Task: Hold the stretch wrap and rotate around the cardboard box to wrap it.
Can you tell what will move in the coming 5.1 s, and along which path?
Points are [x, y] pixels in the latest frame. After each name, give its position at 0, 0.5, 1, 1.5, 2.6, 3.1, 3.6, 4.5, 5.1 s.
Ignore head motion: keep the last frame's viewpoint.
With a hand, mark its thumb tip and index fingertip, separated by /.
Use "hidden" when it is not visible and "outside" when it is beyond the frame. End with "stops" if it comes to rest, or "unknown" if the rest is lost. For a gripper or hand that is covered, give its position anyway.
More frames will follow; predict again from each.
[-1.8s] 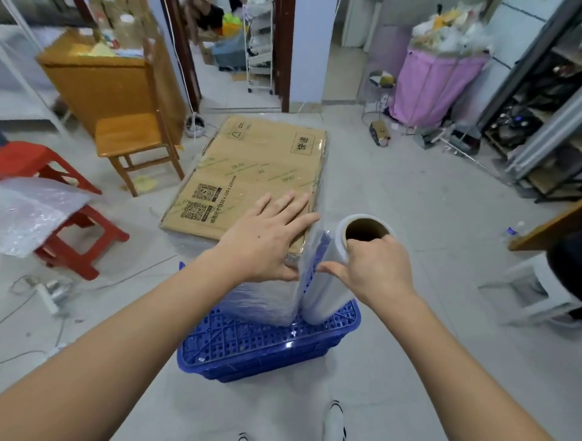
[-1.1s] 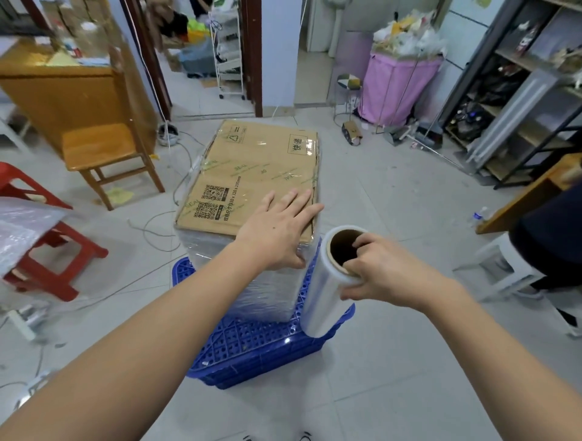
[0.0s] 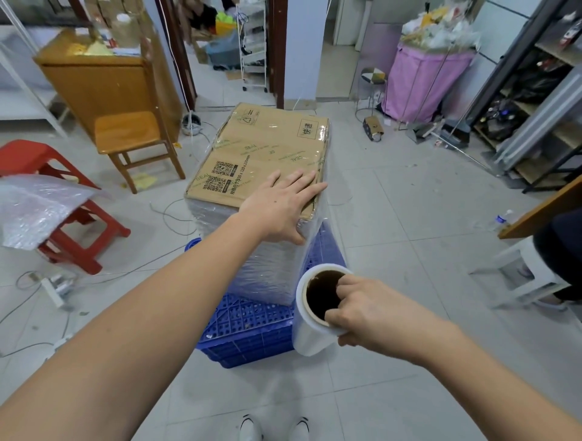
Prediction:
roll of clear stretch wrap: [320, 311] [322, 317] [273, 317] [264, 315] [266, 320] [204, 332] [172, 320] [166, 315] [151, 283]
left hand: [306, 239]/[324, 178] [305, 241]/[323, 177] [304, 239]/[320, 178] [305, 239]/[322, 179] [265, 232]/[294, 182] [272, 227]/[297, 182] [268, 227]/[294, 182] [269, 228]/[294, 183] [198, 224]/[258, 202]
right hand: [343, 342]/[346, 328] [348, 349]/[351, 339] [299, 341]/[299, 340] [291, 336]/[289, 336] [239, 297]/[275, 309] [193, 376]/[194, 370] [166, 360]/[166, 358] [150, 351]/[146, 338] [155, 270]/[155, 278]

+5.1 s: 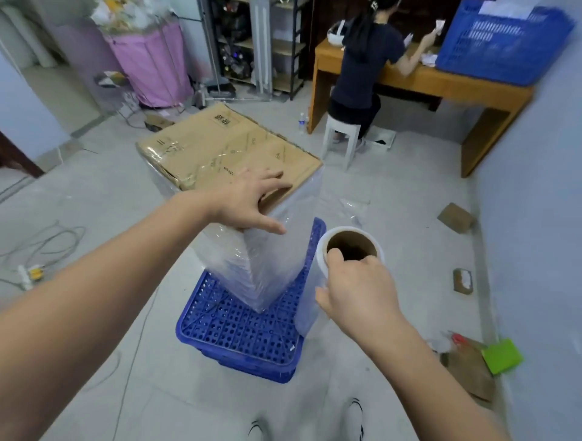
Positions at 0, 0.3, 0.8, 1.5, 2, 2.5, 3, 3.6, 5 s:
roll of clear stretch wrap: [332, 280] [322, 283] [306, 333] [258, 343] [231, 333] [230, 324] [172, 331] [165, 344] [111, 311]
left hand: [288, 227]/[291, 179] [254, 259]/[282, 194] [256, 251]/[281, 189] [256, 257]/[281, 194] [253, 257]/[280, 195] [256, 243]/[284, 191] [288, 254]/[296, 197] [223, 246]/[267, 194] [212, 243]/[244, 214]
right hand: [314, 278]/[335, 269] [307, 287]/[336, 280] [311, 358]/[338, 349] [260, 371]/[262, 355] [225, 345]/[230, 329] [221, 326]/[234, 339] [160, 351]/[168, 351] [152, 370]/[163, 366] [91, 329]/[96, 329]

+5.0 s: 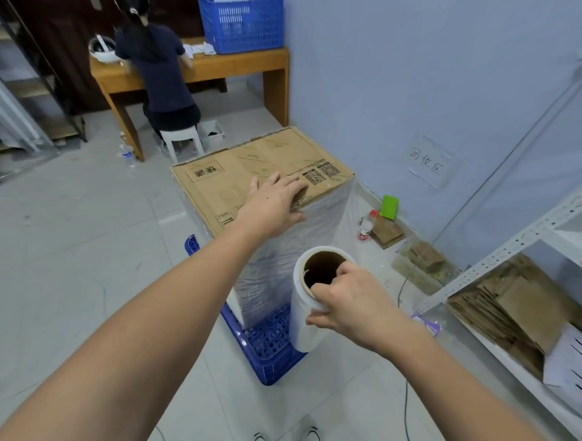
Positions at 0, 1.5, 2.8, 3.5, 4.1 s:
roll of clear stretch wrap: [316, 298] [285, 283] [223, 324] [183, 321] [166, 329]
left hand: [307, 215]/[308, 181] [242, 249]/[269, 212] [243, 248]/[269, 213] [238, 262]/[270, 219] [241, 270]/[273, 221]
right hand: [312, 327]/[329, 308] [278, 255]/[300, 272] [229, 310]/[234, 303] [185, 313]/[203, 331] [145, 305]/[180, 308]

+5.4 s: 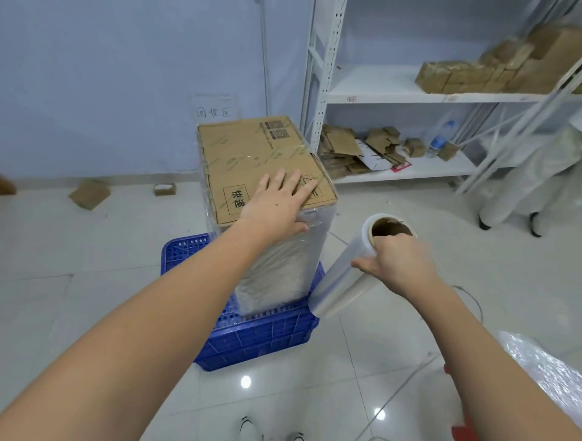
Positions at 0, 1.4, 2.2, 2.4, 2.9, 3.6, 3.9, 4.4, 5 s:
roll of clear stretch wrap: [359, 266] [321, 314] [243, 300] [239, 298] [244, 307] [226, 297] [177, 296] [173, 297] [178, 298]
left hand: [309, 222]/[314, 174] [288, 232]/[294, 179] [271, 227]/[278, 188] [270, 228]/[276, 188] [259, 235]/[272, 197] [223, 247]/[259, 200] [220, 250]/[256, 201] [219, 249]/[255, 201] [224, 245]/[262, 197]
right hand: [352, 257]/[382, 259] [312, 320]/[336, 306] [246, 318]/[271, 315] [244, 313]/[267, 311] [227, 277]/[258, 290] [223, 291]/[237, 306] [171, 310]/[185, 312] [172, 305]/[182, 300] [172, 295]/[188, 307]

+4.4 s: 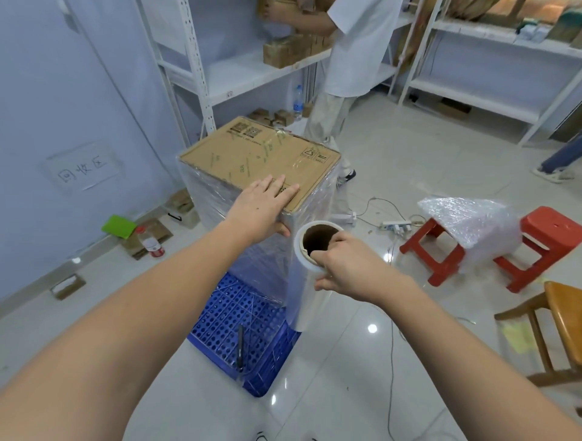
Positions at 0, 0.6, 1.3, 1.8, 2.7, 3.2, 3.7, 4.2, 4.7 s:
roll of clear stretch wrap: [311, 275] [317, 272] [277, 273] [257, 281] [254, 280] [236, 269] [206, 263] [190, 253] [182, 245]
left hand: [292, 233]/[296, 181] [295, 228]/[298, 176] [295, 225]/[300, 175] [296, 227]/[300, 176] [245, 215]/[283, 173] [244, 209]/[271, 169] stops
right hand: [313, 283]/[323, 269] [308, 275]/[332, 269] [277, 301]/[293, 283] [248, 291]/[264, 280] [254, 274]/[258, 273] [233, 272]/[233, 274] [200, 271]/[220, 275] [189, 256]/[198, 251] [191, 251]/[187, 232]

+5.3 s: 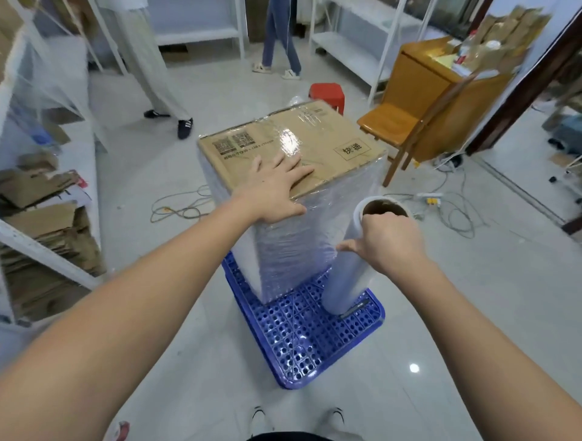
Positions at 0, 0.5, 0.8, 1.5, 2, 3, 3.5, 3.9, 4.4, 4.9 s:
roll of clear stretch wrap: [359, 256] [324, 270] [316, 271] [317, 269] [286, 258] [248, 292] [242, 272] [243, 265] [211, 271] [201, 281]
left hand: [310, 207]/[313, 161] [321, 198]/[319, 158] [319, 200]/[317, 158] [306, 211]/[313, 182] [269, 233]/[299, 183] [256, 244]/[298, 184] [239, 216]/[292, 173] [241, 213]/[286, 175] [268, 226]/[309, 182] [258, 240]/[304, 189]
right hand: [334, 242]/[374, 239] [315, 270]/[342, 263] [319, 282]/[328, 273] [293, 265]/[322, 264] [284, 265]/[310, 268] [242, 277]/[263, 287] [241, 248]/[266, 264] [244, 241]/[263, 263] [204, 286]/[210, 281] [179, 276]/[203, 275]

